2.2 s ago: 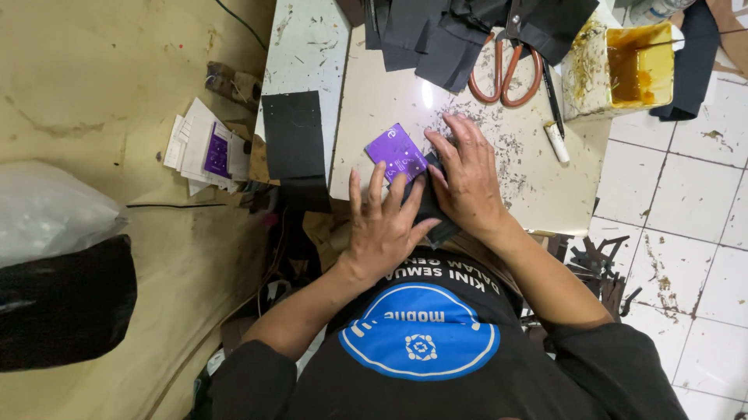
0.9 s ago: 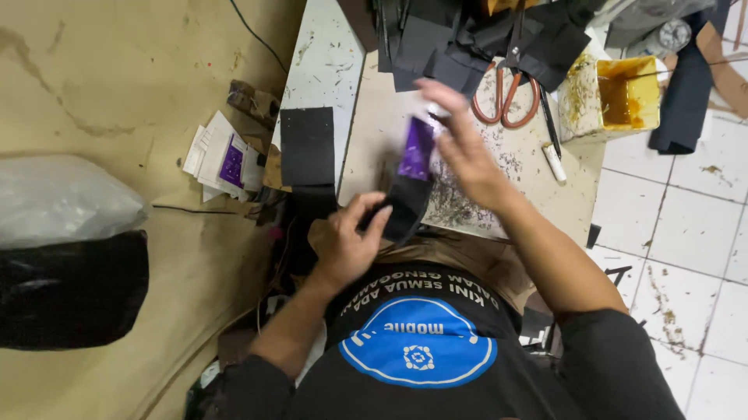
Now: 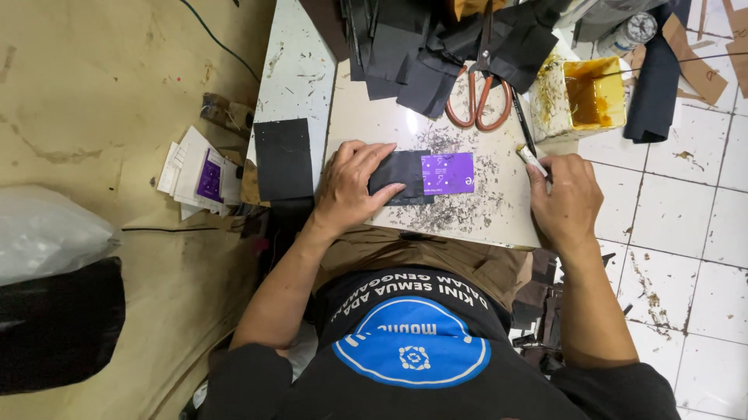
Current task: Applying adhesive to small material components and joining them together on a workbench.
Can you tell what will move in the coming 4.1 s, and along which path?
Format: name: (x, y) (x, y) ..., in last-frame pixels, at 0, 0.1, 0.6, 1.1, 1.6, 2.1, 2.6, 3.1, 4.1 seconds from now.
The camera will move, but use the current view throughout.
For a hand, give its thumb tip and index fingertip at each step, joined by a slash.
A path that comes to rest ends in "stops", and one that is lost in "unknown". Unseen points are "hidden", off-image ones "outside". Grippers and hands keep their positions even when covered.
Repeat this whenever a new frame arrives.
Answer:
white glue applicator stick: (533, 162) (534, 163) (579, 161) (524, 182) (524, 179) (522, 179) (522, 182) (521, 183) (517, 184)
right hand: (530, 167)/(543, 163) (532, 167)/(544, 165) (578, 162)/(586, 158) (514, 179)/(527, 175) (522, 174)/(527, 167) (517, 175)/(523, 168) (518, 176)/(524, 169) (518, 177)/(523, 170) (529, 172)/(522, 156)

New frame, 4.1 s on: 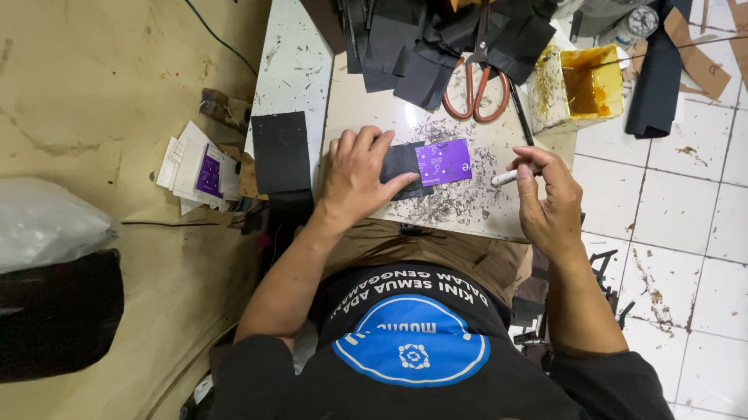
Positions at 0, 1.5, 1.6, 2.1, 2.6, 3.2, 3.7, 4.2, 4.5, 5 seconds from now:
purple plastic card: (443, 162) (458, 183) (460, 188) (474, 188) (472, 171) (675, 130) (657, 122) (482, 148) (468, 146) (475, 147)
black leather card holder: (393, 173) (401, 193) (403, 199) (412, 206) (396, 201) (379, 181) (397, 177) (399, 176) (398, 178) (379, 163)
white glue applicator stick: (512, 175) hidden hidden hidden hidden (741, 171) (716, 161) (539, 162) (520, 164) (529, 164)
left hand: (413, 175)/(392, 135) (411, 187)/(419, 171) (411, 191)/(418, 174) (420, 196)/(421, 181) (405, 190)/(406, 177) (382, 163)/(380, 159) (398, 166)/(403, 147) (402, 174)/(408, 148) (404, 176)/(404, 152) (378, 146)/(377, 141)
right hand: (525, 163)/(517, 147) (478, 181)/(480, 187) (479, 182)/(486, 194) (498, 178)/(507, 195) (508, 157)/(508, 169) (733, 133)/(742, 134) (699, 122)/(723, 108) (514, 139)/(526, 118) (499, 141)/(507, 122) (506, 141)/(517, 126)

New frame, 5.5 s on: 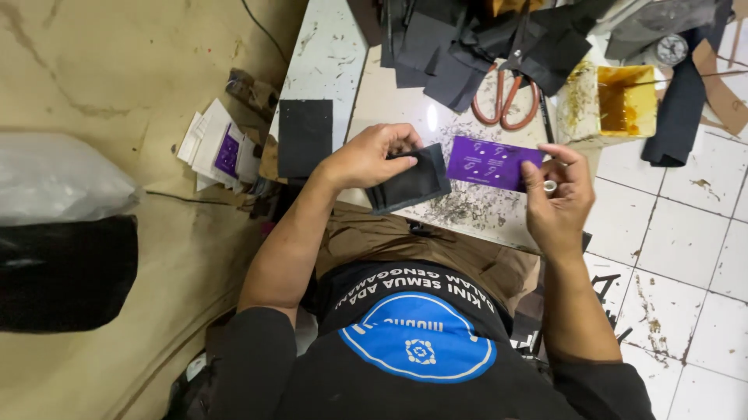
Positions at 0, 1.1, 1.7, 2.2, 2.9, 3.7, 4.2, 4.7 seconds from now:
purple plastic card: (496, 165) (475, 186) (469, 189) (466, 187) (463, 168) stops
white glue applicator stick: (549, 187) hidden hidden (519, 199) (564, 169) (695, 157) (666, 104) (630, 100)
left hand: (413, 163)/(419, 153) (424, 173)/(435, 161) (431, 170)/(438, 159) (430, 173)/(438, 162) (428, 170)/(427, 146) (432, 200)/(429, 155) stops
right hand: (529, 161)/(545, 145) (502, 182)/(505, 166) (496, 191)/(497, 174) (490, 180)/(501, 155) (543, 149)/(532, 151) (673, 151)/(741, 137) (660, 106)/(670, 92) (625, 100)/(629, 88)

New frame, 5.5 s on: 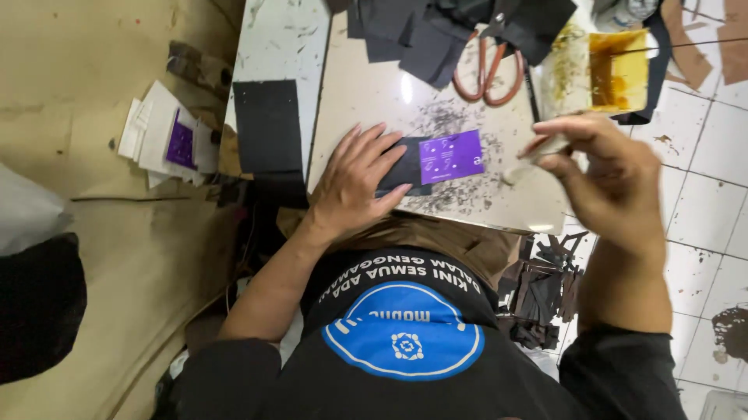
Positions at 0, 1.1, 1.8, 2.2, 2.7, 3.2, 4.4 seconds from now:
white glue applicator stick: (535, 157) (419, 130) (424, 143) (425, 149) (428, 173) (429, 176) (421, 160)
right hand: (536, 160)/(538, 133) (422, 129)/(423, 115) (422, 142)/(421, 131) (428, 149)/(424, 136) (431, 172)/(426, 161) (431, 175)/(426, 166) (420, 159)/(415, 146)

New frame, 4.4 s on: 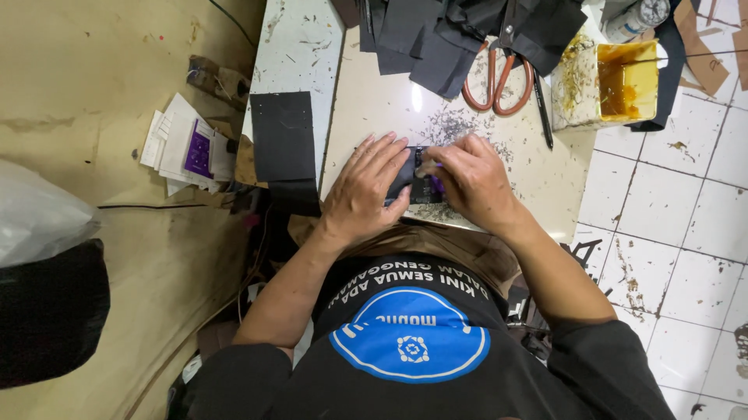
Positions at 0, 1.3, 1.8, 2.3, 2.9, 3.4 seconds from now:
white glue applicator stick: (430, 167) (441, 168) (450, 157) (462, 142) (458, 145) (514, 135)
right hand: (430, 167)/(424, 154) (440, 174)/(441, 160) (447, 166)/(451, 157) (458, 172)/(459, 155) (444, 182)/(448, 156) (491, 172)/(503, 147)

